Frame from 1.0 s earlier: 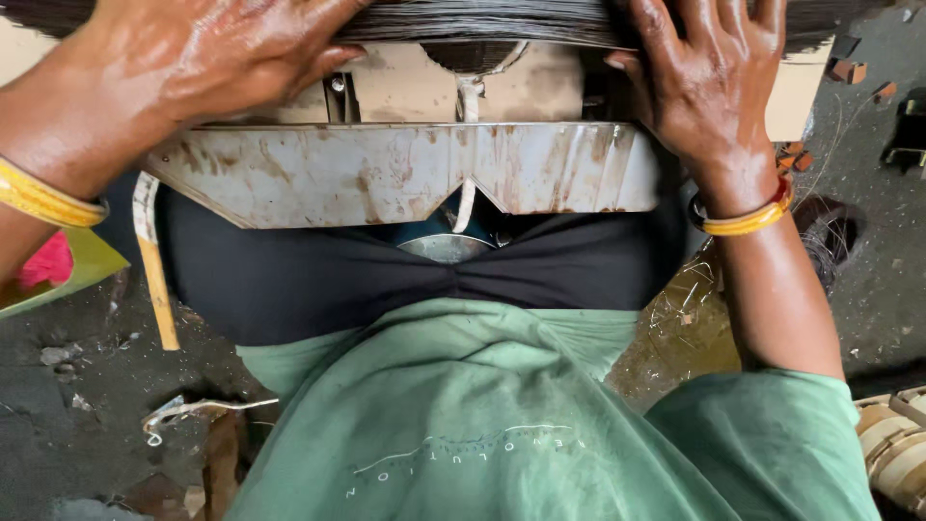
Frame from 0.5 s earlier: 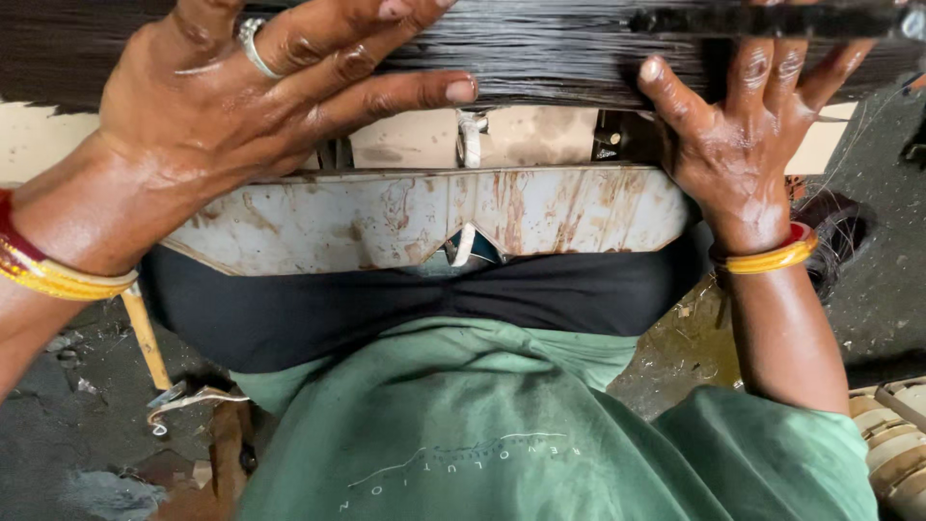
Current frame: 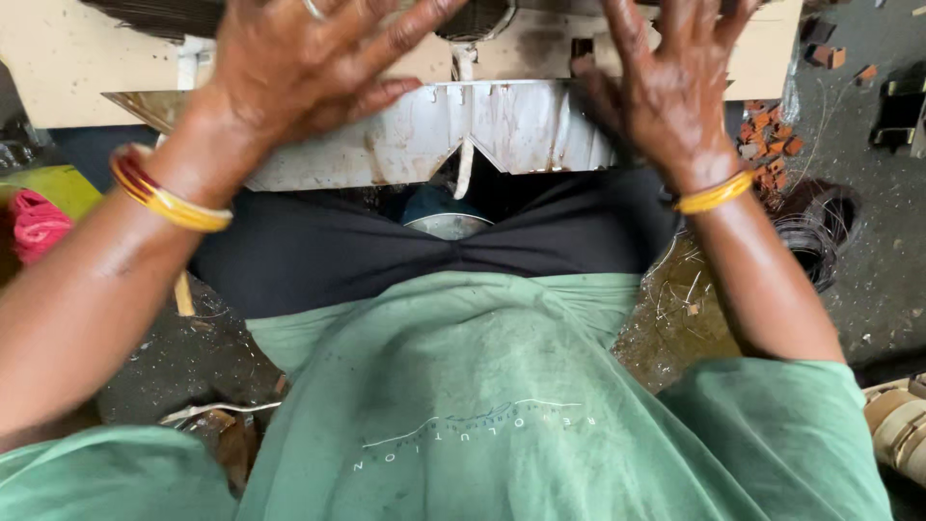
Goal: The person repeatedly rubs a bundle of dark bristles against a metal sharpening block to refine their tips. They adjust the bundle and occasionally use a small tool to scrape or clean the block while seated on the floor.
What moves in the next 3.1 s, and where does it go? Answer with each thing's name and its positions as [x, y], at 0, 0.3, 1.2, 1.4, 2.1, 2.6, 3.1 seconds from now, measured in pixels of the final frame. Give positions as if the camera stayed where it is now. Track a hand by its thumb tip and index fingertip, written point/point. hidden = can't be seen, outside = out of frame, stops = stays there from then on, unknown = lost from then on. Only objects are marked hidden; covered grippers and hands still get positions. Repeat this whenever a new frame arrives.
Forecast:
stack of notched trapezoidal metal plates: [431, 133] [431, 123] [430, 116] [428, 116] [423, 111] [420, 112] [431, 119]
left hand: [408, 112]/[427, 17] [439, 173]/[428, 62] [435, 160]/[416, 73] [435, 162]/[415, 76] [437, 156]/[415, 54] stops
right hand: [574, 72]/outside [495, 165]/[513, 70] [501, 162]/[514, 69] [498, 157]/[519, 69] [496, 158]/[512, 56] [496, 150]/[518, 66] [486, 160]/[505, 63]

